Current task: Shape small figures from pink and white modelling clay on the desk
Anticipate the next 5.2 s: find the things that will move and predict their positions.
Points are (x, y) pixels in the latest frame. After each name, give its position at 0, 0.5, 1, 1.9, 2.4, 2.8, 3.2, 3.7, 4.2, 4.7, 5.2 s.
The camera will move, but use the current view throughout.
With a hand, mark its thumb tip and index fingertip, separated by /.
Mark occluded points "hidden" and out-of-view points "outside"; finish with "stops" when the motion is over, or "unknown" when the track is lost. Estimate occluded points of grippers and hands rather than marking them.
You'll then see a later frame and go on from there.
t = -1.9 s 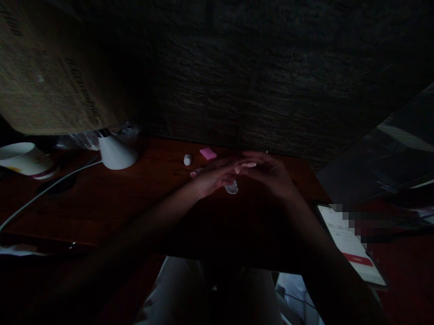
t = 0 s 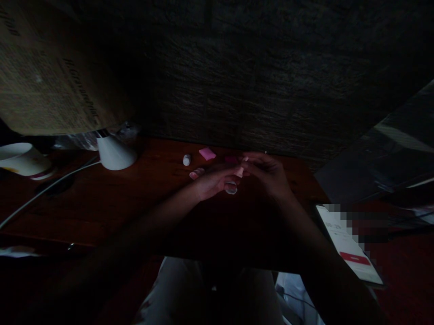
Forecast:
right hand: (242, 165)/(242, 157) (244, 163)/(239, 158) (244, 162)/(238, 156) (243, 162)/(238, 160) (248, 159)/(239, 157) (244, 163)/(236, 168) (243, 163)/(235, 164) (238, 166)/(235, 162) (251, 155)/(243, 158) (246, 160)/(243, 160) (245, 163)/(240, 163)

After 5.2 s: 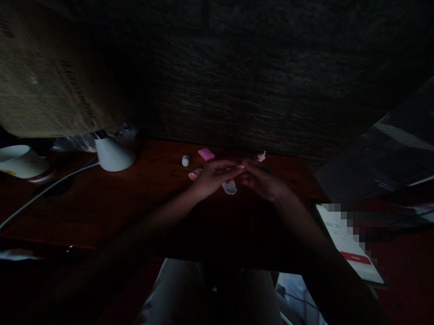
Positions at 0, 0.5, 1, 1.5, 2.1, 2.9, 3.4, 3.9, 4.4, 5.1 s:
small shaped pale pink clay piece: (241, 167) (240, 168) (238, 167) (241, 173) (239, 174) (228, 165) (228, 165) (229, 162) (234, 167) (230, 171)
left hand: (244, 170)/(242, 167) (244, 171)/(243, 169) (243, 170)/(243, 164) (245, 179)/(243, 173) (246, 180)/(242, 174) (234, 163)/(233, 160) (234, 161)/(235, 161) (236, 165)/(235, 160) (238, 170)/(238, 167) (235, 171)/(237, 174)
right hand: (243, 162)/(239, 163) (241, 165)/(238, 165) (243, 163)/(238, 164) (239, 168)/(236, 164) (239, 170)/(237, 171) (225, 177)/(225, 169) (227, 173)/(224, 167) (228, 176)/(226, 169) (238, 165)/(233, 165) (234, 168)/(229, 169)

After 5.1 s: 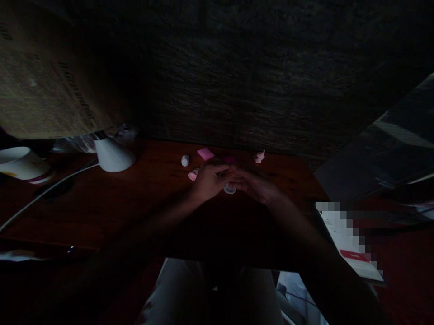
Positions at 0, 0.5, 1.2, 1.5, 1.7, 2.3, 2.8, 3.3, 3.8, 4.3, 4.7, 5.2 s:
left hand: (234, 170)/(236, 173) (238, 173)/(237, 175) (236, 166)/(235, 164) (238, 170)/(236, 164) (236, 169)/(237, 164) (230, 160)/(234, 161) (232, 168)/(236, 164) (237, 165)/(238, 164) (236, 162)/(238, 162) (238, 168)/(239, 168) (237, 172)/(239, 174) (235, 174)/(237, 174)
right hand: (232, 167)/(228, 168) (234, 163)/(229, 170) (235, 159)/(230, 167) (233, 163)/(231, 167) (233, 164)/(231, 166) (233, 168)/(232, 168) (232, 170)/(233, 171) (232, 167)/(231, 162) (232, 168)/(231, 162) (237, 157)/(233, 165) (233, 160)/(232, 169) (231, 165)/(231, 170)

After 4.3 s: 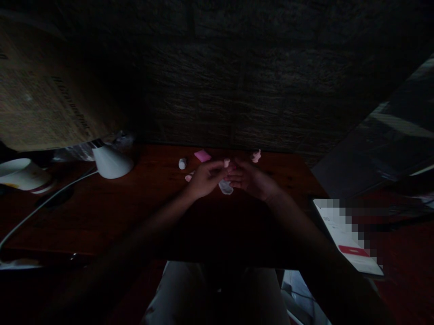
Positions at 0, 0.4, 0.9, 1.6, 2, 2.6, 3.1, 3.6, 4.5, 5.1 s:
small shaped pale pink clay piece: (227, 165) (230, 170) (229, 172) (229, 171) (229, 171) (225, 166) (226, 167) (227, 167) (227, 172) (225, 176)
flattened pale pink clay lump: (189, 177) (189, 177) (189, 177) (189, 177) (189, 177) (189, 177) (189, 177) (189, 177) (215, 170) (222, 165)
left hand: (233, 170)/(235, 170) (233, 173)/(235, 175) (232, 175)/(234, 175) (231, 174)/(233, 177) (231, 174)/(234, 174) (229, 162)/(232, 164) (229, 166)/(230, 165) (216, 166)/(214, 159) (214, 176)/(218, 169) (214, 166)/(217, 155)
right hand: (231, 159)/(228, 167) (228, 162)/(228, 171) (226, 167)/(227, 171) (226, 165)/(226, 172) (227, 164)/(225, 171) (229, 167)/(226, 161) (226, 171)/(228, 160) (228, 172)/(227, 167) (226, 177)/(223, 174) (223, 177)/(220, 174)

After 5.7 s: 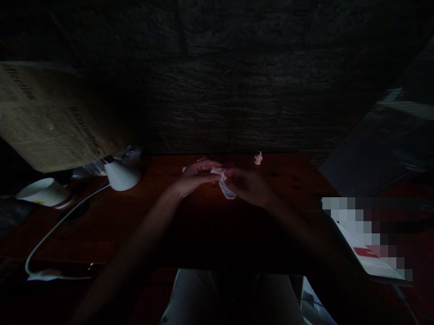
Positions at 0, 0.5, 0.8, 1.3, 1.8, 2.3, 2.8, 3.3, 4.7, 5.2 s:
small shaped pale pink clay piece: (224, 176) (227, 171) (233, 168) (234, 172) (233, 172) (234, 174) (233, 176) (228, 171) (270, 154) (271, 161)
flattened pale pink clay lump: (216, 172) (218, 171) (223, 170) (223, 172) (223, 172) (224, 174) (224, 176) (219, 169) (278, 145) (274, 156)
left hand: (221, 179)/(222, 168) (220, 180)/(222, 166) (221, 179)/(221, 166) (222, 183)/(223, 169) (222, 183)/(224, 169) (223, 185)/(224, 169) (224, 187)/(226, 171) (219, 178)/(219, 164) (221, 165)/(220, 164) (222, 166)/(221, 167)
right hand: (227, 183)/(223, 182) (230, 175)/(224, 172) (233, 171)/(227, 166) (231, 179)/(226, 175) (230, 177)/(227, 174) (229, 179)/(227, 177) (229, 180)/(227, 180) (231, 180)/(228, 168) (274, 150)/(274, 149) (272, 161)/(273, 156)

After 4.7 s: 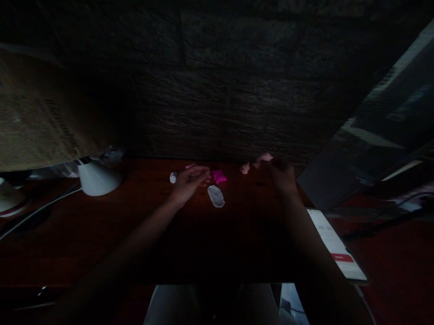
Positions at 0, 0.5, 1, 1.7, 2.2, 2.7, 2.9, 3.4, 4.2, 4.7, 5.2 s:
small shaped pale pink clay piece: (257, 164) (257, 171) (257, 173) (234, 181) (227, 201) stops
flattened pale pink clay lump: (266, 158) (261, 166) (261, 168) (241, 171) (226, 190) (225, 195) (225, 195) (224, 195) (223, 193) (221, 192) (219, 191)
left hand: (212, 173)/(210, 171) (213, 173)/(211, 175) (213, 174)/(212, 176) (217, 180)/(219, 174) (222, 191)/(223, 189) (221, 196)/(219, 193) (221, 196)/(220, 192) (221, 193)/(221, 191) (222, 191)/(217, 193) (221, 195)/(216, 195) (219, 198)/(216, 193)
right hand: (261, 161)/(261, 160) (259, 171)/(259, 166) (257, 171)/(259, 168) (240, 179)/(238, 168) (228, 199)/(221, 186) (228, 204)/(219, 192) (228, 203)/(220, 192) (228, 203)/(219, 195) (225, 201)/(218, 191) (223, 199)/(218, 191) (223, 197)/(217, 191)

